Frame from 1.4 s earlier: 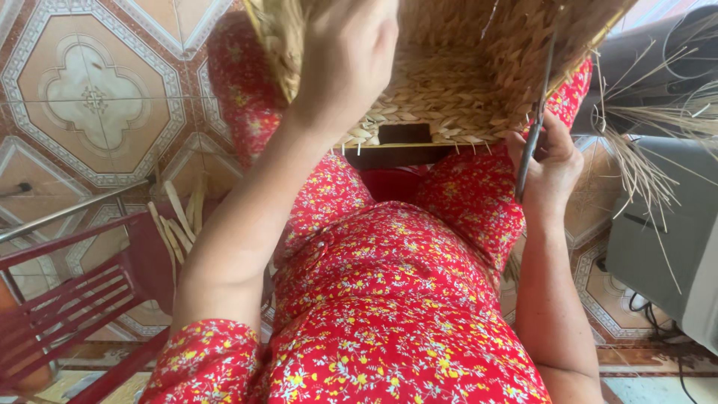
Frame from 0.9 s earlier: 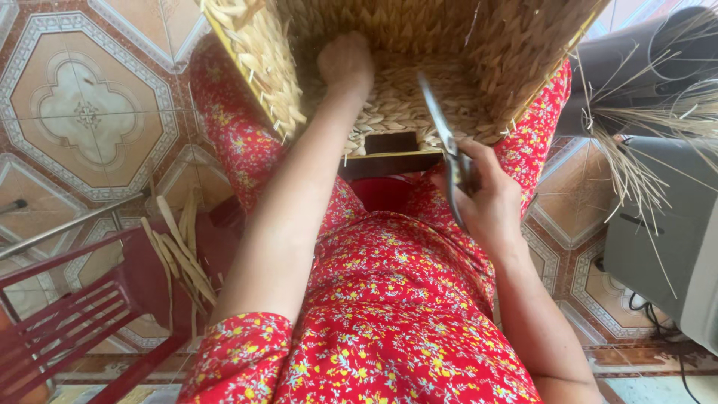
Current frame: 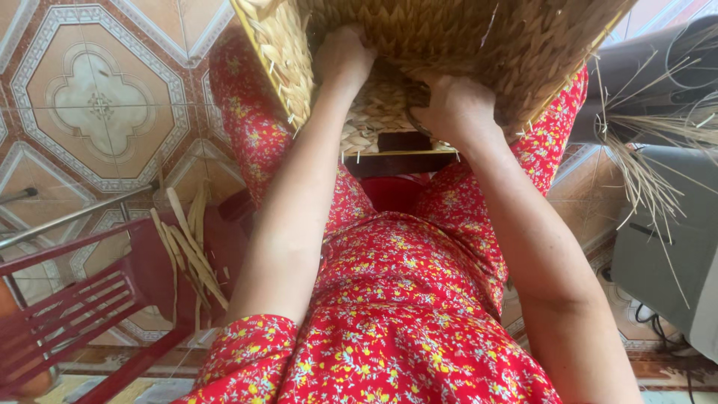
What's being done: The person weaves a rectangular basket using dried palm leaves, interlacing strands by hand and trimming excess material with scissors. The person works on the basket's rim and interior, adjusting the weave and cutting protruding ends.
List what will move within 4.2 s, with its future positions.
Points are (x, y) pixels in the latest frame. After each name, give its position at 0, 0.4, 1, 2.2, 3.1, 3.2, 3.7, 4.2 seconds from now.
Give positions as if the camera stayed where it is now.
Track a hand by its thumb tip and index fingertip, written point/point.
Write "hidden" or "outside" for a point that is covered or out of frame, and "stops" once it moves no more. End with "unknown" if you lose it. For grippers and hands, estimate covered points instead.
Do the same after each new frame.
metal scissors: (413, 88) (400, 85) (455, 119) (425, 114) (419, 114) (435, 133) (388, 144) (368, 141)
rectangular woven basket: (421, 58) (418, 56) (443, 62) (436, 63) (428, 68) (431, 67) (435, 69) (435, 72)
left hand: (374, 48)/(363, 43) (366, 36)/(364, 29) (375, 57)/(379, 54) (360, 40)/(362, 39) (362, 27)/(364, 31) (363, 54)/(361, 61) (344, 92)/(345, 87) (340, 99)/(343, 85)
right hand: (406, 109)/(414, 69) (395, 109)/(405, 77) (451, 160)/(470, 110) (418, 151)/(432, 97) (411, 146)/(426, 100) (430, 171)/(444, 123) (390, 185)/(399, 136) (364, 171)/(371, 132)

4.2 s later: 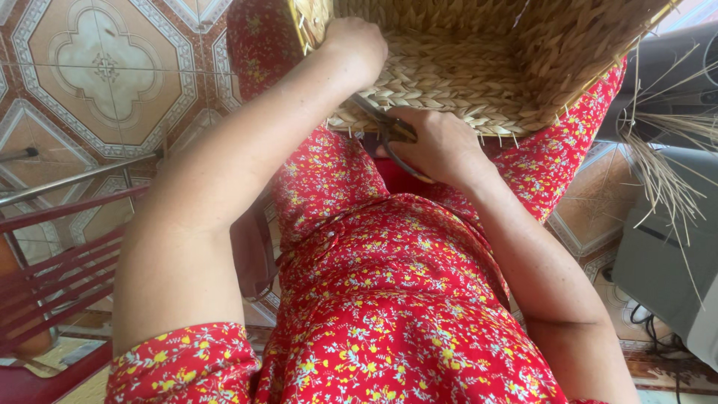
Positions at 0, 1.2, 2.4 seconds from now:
metal scissors: (386, 121) (479, 165) (428, 143)
left hand: (357, 78)/(361, 63) (383, 59)/(389, 70) (385, 101)/(378, 99)
right hand: (380, 153)/(390, 112) (483, 204)/(491, 157) (433, 177)/(435, 129)

